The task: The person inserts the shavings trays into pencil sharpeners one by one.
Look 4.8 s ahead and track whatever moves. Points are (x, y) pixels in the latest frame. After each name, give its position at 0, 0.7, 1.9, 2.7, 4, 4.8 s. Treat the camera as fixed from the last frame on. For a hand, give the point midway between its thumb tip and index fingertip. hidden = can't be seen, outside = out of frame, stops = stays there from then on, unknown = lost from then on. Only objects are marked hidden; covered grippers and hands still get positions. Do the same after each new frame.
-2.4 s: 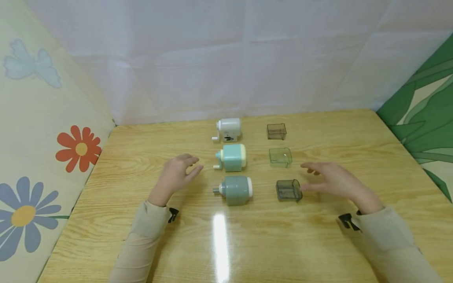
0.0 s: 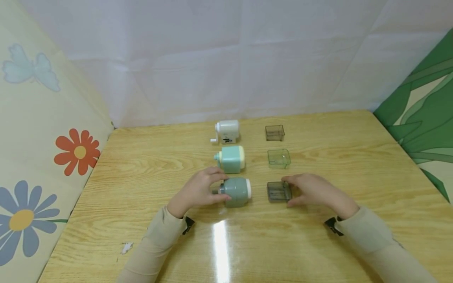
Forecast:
dark gray translucent shavings tray: (279, 192) (271, 192) (259, 192) (256, 192) stops
right hand: (294, 193) (286, 194) (273, 194) (268, 194) stops

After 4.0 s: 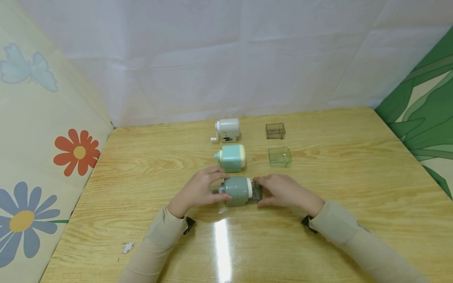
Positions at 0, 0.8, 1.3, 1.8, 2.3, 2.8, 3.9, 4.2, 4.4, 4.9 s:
dark gray translucent shavings tray: (256, 192) (255, 192) (253, 192) (252, 195) (251, 198) (250, 199) hidden hidden hidden hidden
right hand: (266, 193) (267, 194) (264, 194) (261, 193) (260, 194) (259, 196) (257, 198) stops

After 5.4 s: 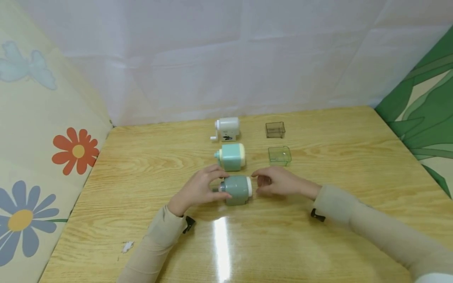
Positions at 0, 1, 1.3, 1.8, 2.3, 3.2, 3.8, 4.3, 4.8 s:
light green translucent shavings tray: (280, 156) (280, 156) (280, 156) (281, 155) (276, 157) (268, 158) (262, 158) (258, 159) (255, 159)
left hand: (240, 188) (238, 155) stops
right hand: (263, 185) (291, 155) (294, 154) (295, 156) (290, 156) (282, 158) (277, 158) (271, 159) (267, 159)

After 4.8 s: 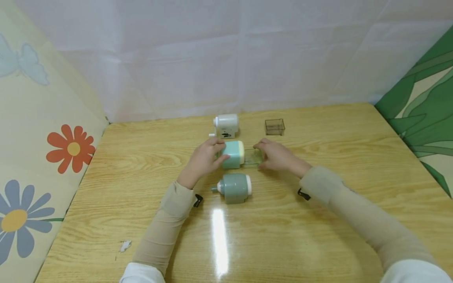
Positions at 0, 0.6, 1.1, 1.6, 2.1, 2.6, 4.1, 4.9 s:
right hand: (266, 157) (263, 157) (257, 157) (256, 156) (256, 158) (255, 158) (250, 158) (249, 157)

